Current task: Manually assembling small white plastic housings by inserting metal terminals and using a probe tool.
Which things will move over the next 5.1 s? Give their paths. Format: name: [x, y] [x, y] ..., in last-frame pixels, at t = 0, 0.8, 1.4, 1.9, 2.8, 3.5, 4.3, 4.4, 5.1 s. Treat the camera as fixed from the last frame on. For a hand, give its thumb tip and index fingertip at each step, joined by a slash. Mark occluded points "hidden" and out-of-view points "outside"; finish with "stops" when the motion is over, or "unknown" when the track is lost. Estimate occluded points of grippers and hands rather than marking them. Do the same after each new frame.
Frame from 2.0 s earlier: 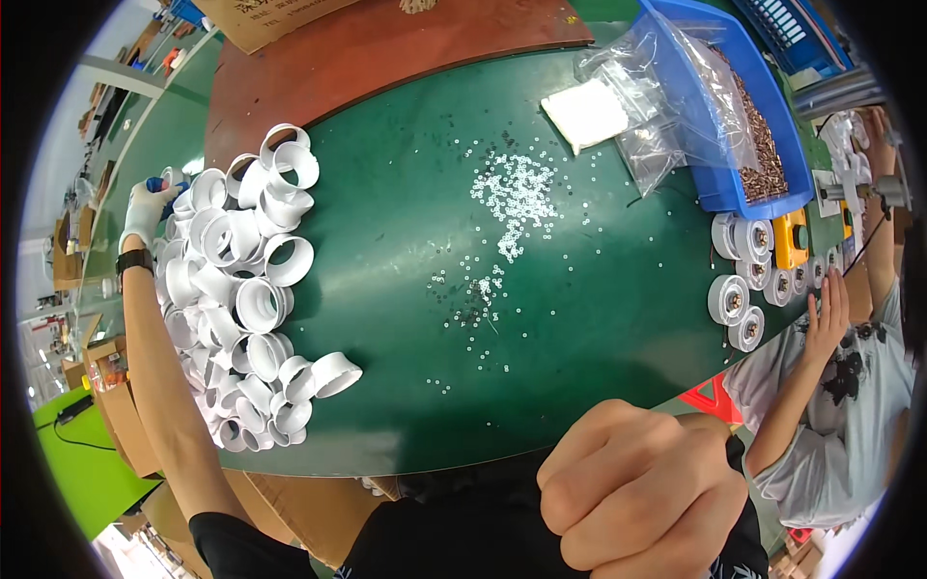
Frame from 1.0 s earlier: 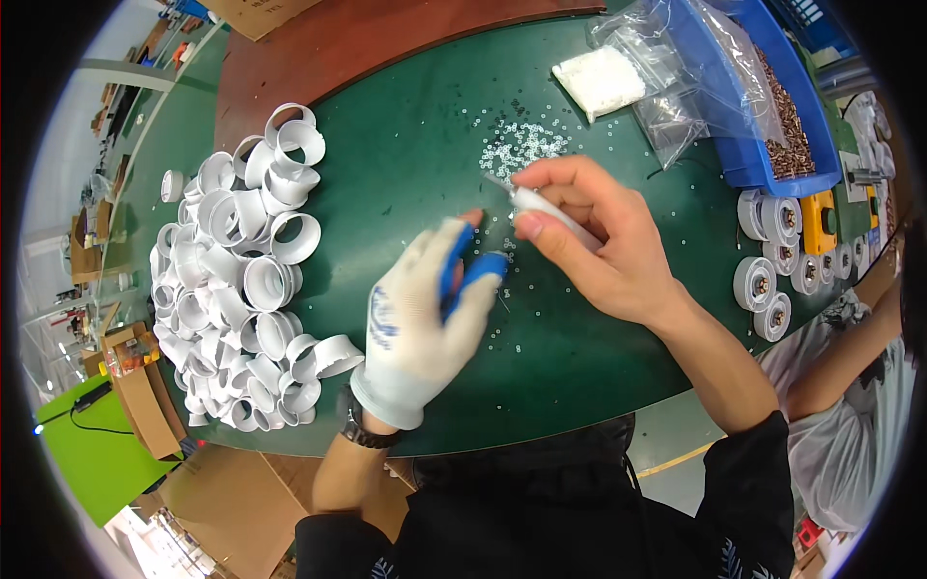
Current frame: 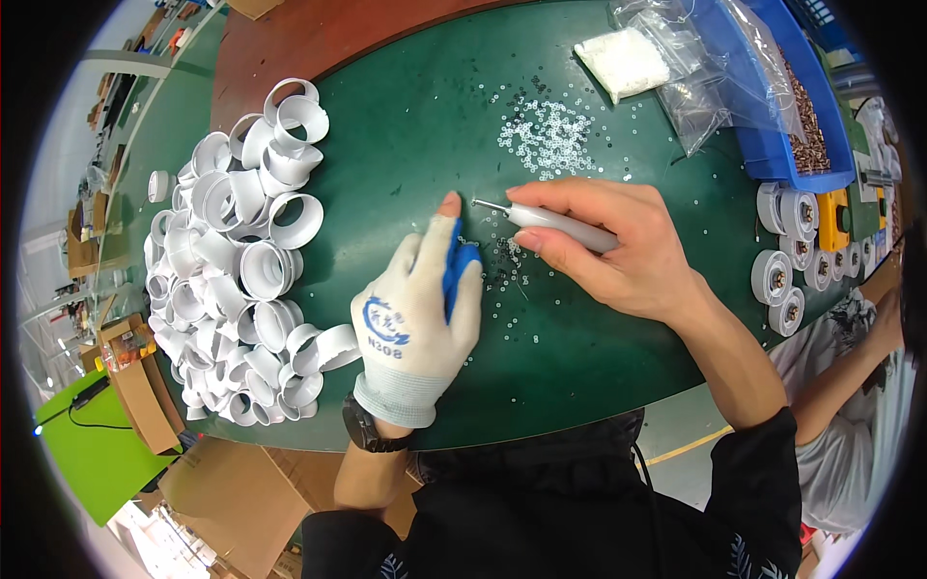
white-handled probe tool: [556, 226] [549, 234] [573, 227] [811, 348] [759, 338] [627, 191] [576, 269] [586, 281] [494, 307]
round white motor base: [786, 311] [786, 311] [786, 311] [783, 316] [698, 278] [527, 208] [491, 250] [470, 266] [447, 306]
cream plastic impeller: hidden hidden hidden hidden hidden [467, 211] [451, 240] [438, 248] [440, 280]
left hand: [463, 260]/[446, 200] [421, 245]/[440, 204] [449, 539]/[479, 523] outside outside [457, 261]/[446, 202] [461, 276]/[442, 183] [451, 276]/[445, 200] [441, 313]/[450, 254]
right hand: [534, 238]/[518, 196] [527, 251]/[511, 206] [534, 247]/[528, 211] [768, 318]/[793, 337] [669, 316]/[745, 324] [528, 284]/[600, 202] [490, 312]/[558, 251] [497, 333]/[562, 259] [507, 325]/[500, 285]

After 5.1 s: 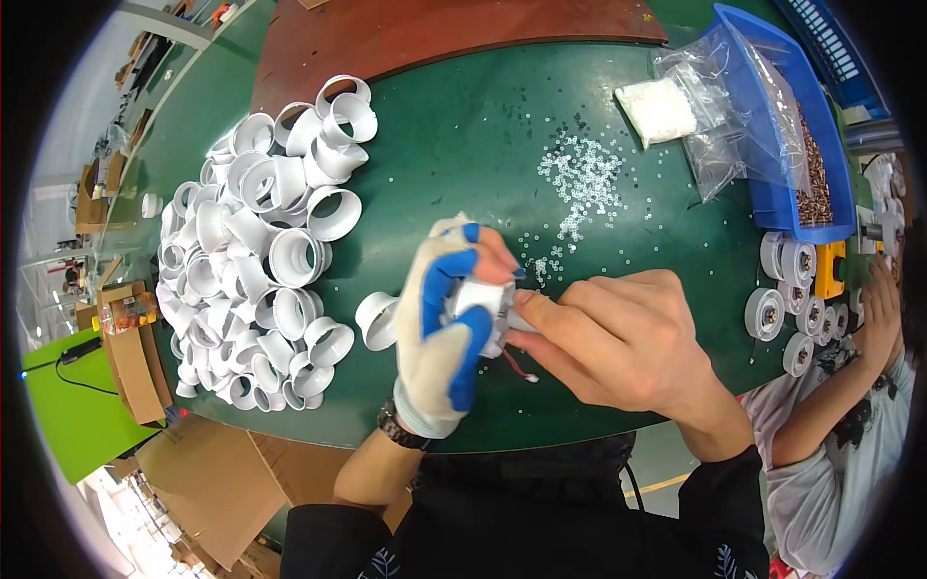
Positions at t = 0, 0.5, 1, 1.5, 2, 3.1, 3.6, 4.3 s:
white-handled probe tool: [521, 320] [570, 353] [541, 365] [587, 297] [586, 280] [581, 288] [582, 292] [573, 314]
round white motor base: [485, 313] [503, 333] [482, 348] [531, 262] [523, 263] [522, 278] [525, 282] [222, 114]
cream plastic impeller: [477, 289] [478, 315] [454, 342] [502, 260] hidden hidden hidden hidden
white tapered plastic shroud: [378, 320] [378, 320] [386, 310] [479, 253] [485, 267] [484, 279] [489, 284] [210, 119]
left hand: [474, 319]/[489, 267] [483, 334]/[475, 249] [368, 321]/[357, 261] [496, 321]/[466, 231] [510, 328]/[480, 241] [511, 331]/[481, 251] [518, 335]/[488, 256] [218, 123]/[203, 117]
right hand: [529, 338]/[532, 300] [537, 333]/[531, 270] [501, 393]/[477, 297] [536, 316]/[523, 205] [526, 331]/[513, 207] [522, 349]/[508, 225] [523, 354]/[507, 231] [529, 358]/[501, 293]

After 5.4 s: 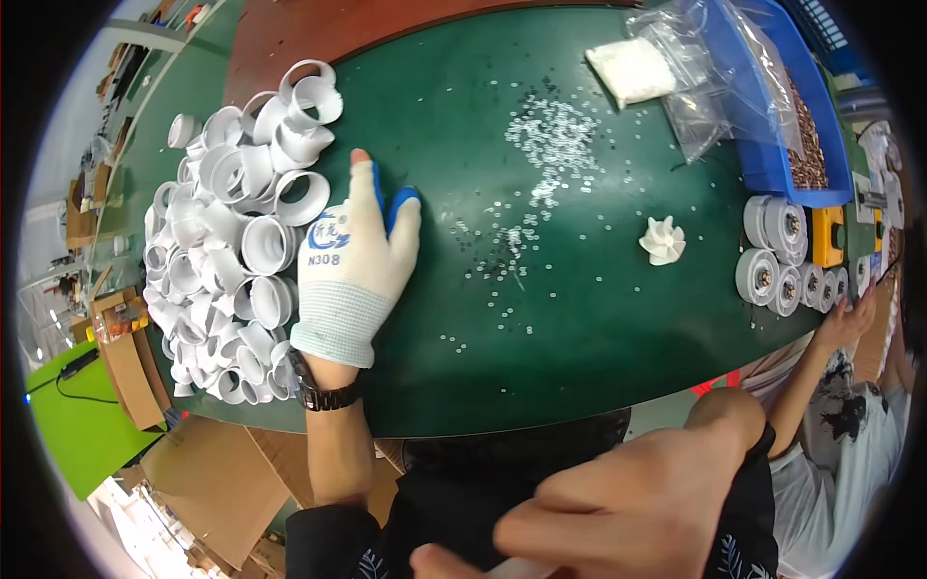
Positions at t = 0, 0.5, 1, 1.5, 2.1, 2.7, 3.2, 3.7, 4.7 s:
white-handled probe tool: [519, 569] [547, 248] [546, 244] [546, 240] [544, 233] [541, 235] [604, 258] [807, 258] [621, 221]
round white motor base: [786, 227] [786, 227] [786, 227] [786, 227] [786, 227] [786, 227] [786, 227] [787, 227] [501, 216]
cream plastic impeller: [662, 240] [662, 240] [662, 240] [662, 240] [662, 240] [662, 240] [662, 240] [598, 227] [444, 206]
left hand: [400, 207]/[350, 156] [437, 242]/[445, 208] [409, 228]/[450, 207] [441, 213]/[411, 154] [413, 216]/[426, 185] [426, 228]/[453, 196] [488, 235]/[490, 182] [648, 280]/[676, 244] [440, 267]/[419, 194]
right hand: [561, 535]/[500, 545] [528, 255]/[512, 212] unknown

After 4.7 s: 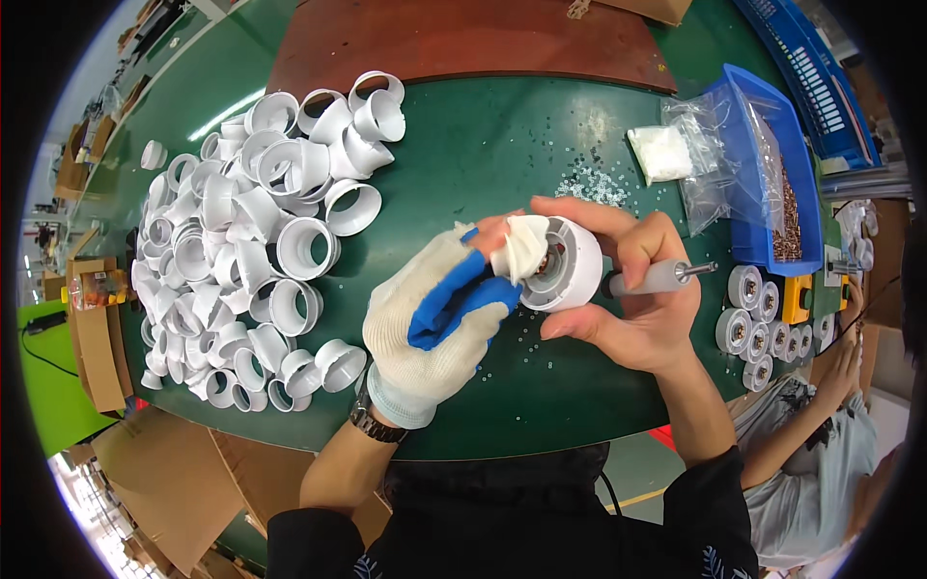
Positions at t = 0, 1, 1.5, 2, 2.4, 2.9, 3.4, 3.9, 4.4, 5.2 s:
white-handled probe tool: [655, 278] [525, 314] [563, 358] [601, 317] [587, 327] [597, 305] [597, 297] [594, 300] [597, 305] [699, 472]
round white motor base: [562, 263] [499, 304] [506, 331] [549, 316] [560, 285] [551, 277] [551, 274] [547, 278] [546, 281] [290, 121]
cream plastic impeller: [520, 248] [487, 300] [470, 326] [509, 316] [523, 276] hidden hidden hidden hidden hidden
white tapered plastic shroud: [342, 366] [342, 366] [342, 366] [378, 355] [509, 247] [507, 280] [505, 277] [502, 279] [503, 282] [257, 127]
left hand: [490, 300]/[489, 232] [476, 316]/[491, 263] [489, 344]/[477, 284] [352, 356]/[327, 301] [481, 288]/[497, 213] [515, 335]/[501, 245] [517, 337]/[490, 225] [510, 333]/[491, 240] [522, 335]/[494, 246] [279, 151]/[247, 95]
right hand: [547, 342]/[626, 276] [529, 330]/[531, 298] [521, 375]/[535, 296] [532, 376]/[537, 269] [533, 333]/[548, 257] [539, 341]/[538, 258] [539, 333]/[546, 230] [536, 337]/[541, 235] [532, 348]/[535, 243] [640, 556]/[626, 505]

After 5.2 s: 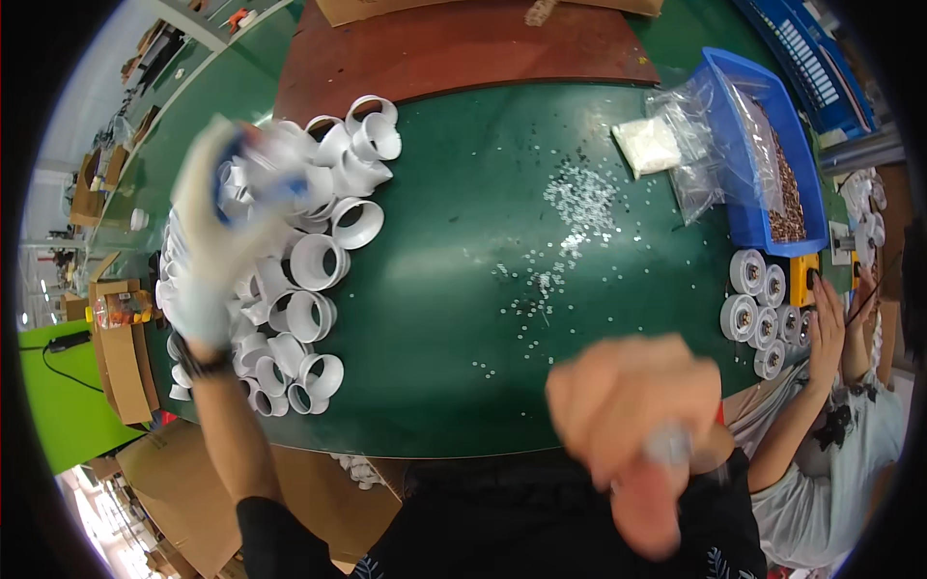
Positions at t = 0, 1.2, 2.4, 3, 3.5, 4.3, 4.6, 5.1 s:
white-handled probe tool: [668, 446] [577, 252] [572, 256] [557, 274] [555, 268] [562, 264] [679, 349] [661, 311]
round white motor base: [284, 156] [187, 169] stops
round white motor base: [740, 317] [740, 317] [740, 317] [740, 317] [740, 317] [740, 317] [740, 317] [631, 277]
cream plastic impeller: hidden hidden hidden hidden hidden hidden [452, 3] [540, 268]
white tapered plastic shroud: [258, 164] [187, 169] stops
left hand: [280, 181]/[248, 135] [504, 324]/[508, 254] [497, 301]/[505, 242] [435, 249]/[474, 240] [448, 251]/[480, 239] outside [467, 32]/outside [526, 312]/[493, 239]
right hand: [606, 531]/[597, 480] [567, 252]/[553, 212] [557, 261]/[547, 222] [537, 285]/[527, 247] [536, 278]/[527, 239] [533, 271]/[534, 248] [643, 331]/[686, 325] [621, 310]/[664, 299]

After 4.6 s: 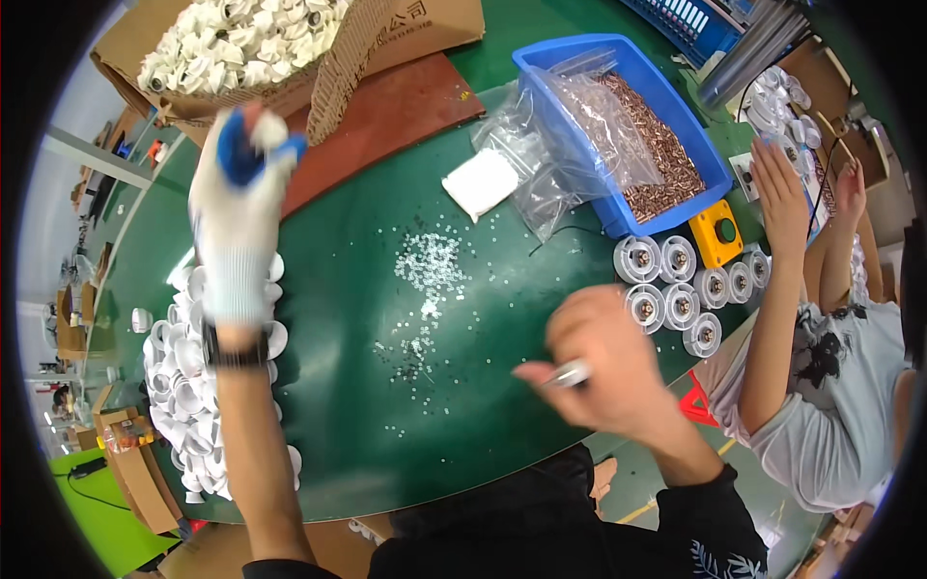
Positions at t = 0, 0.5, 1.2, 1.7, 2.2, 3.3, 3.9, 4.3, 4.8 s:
white-handled probe tool: [569, 375] [541, 342] [453, 342] [437, 348] [393, 383] [442, 391] [455, 344] stops
round white motor base: [643, 308] [499, 320] [388, 336] [364, 363] [345, 383] [392, 374] [397, 330] [392, 342] [396, 342]
cream plastic impeller: [269, 133] [401, 342] [364, 331] [339, 358] hidden [370, 375] hidden hidden hidden
white tapered plastic shroud: [266, 338] [266, 338] [266, 338] [266, 338] [266, 338] [273, 336] [376, 331] [372, 350] [374, 348]
left hand: [287, 155]/[259, 117] [398, 382]/[359, 327] [352, 369]/[344, 333] [346, 370]/[345, 328] [328, 403]/[332, 352] [252, 337]/[236, 321] [377, 379]/[357, 322] [384, 387]/[351, 320] [387, 387]/[352, 324]
right hand: [528, 366]/[567, 352] [505, 350]/[536, 332] [396, 376]/[431, 344] [395, 388]/[424, 357] [410, 395]/[392, 367] [397, 415]/[366, 343] [405, 388]/[375, 292] [407, 403]/[370, 300] [409, 403]/[373, 299]

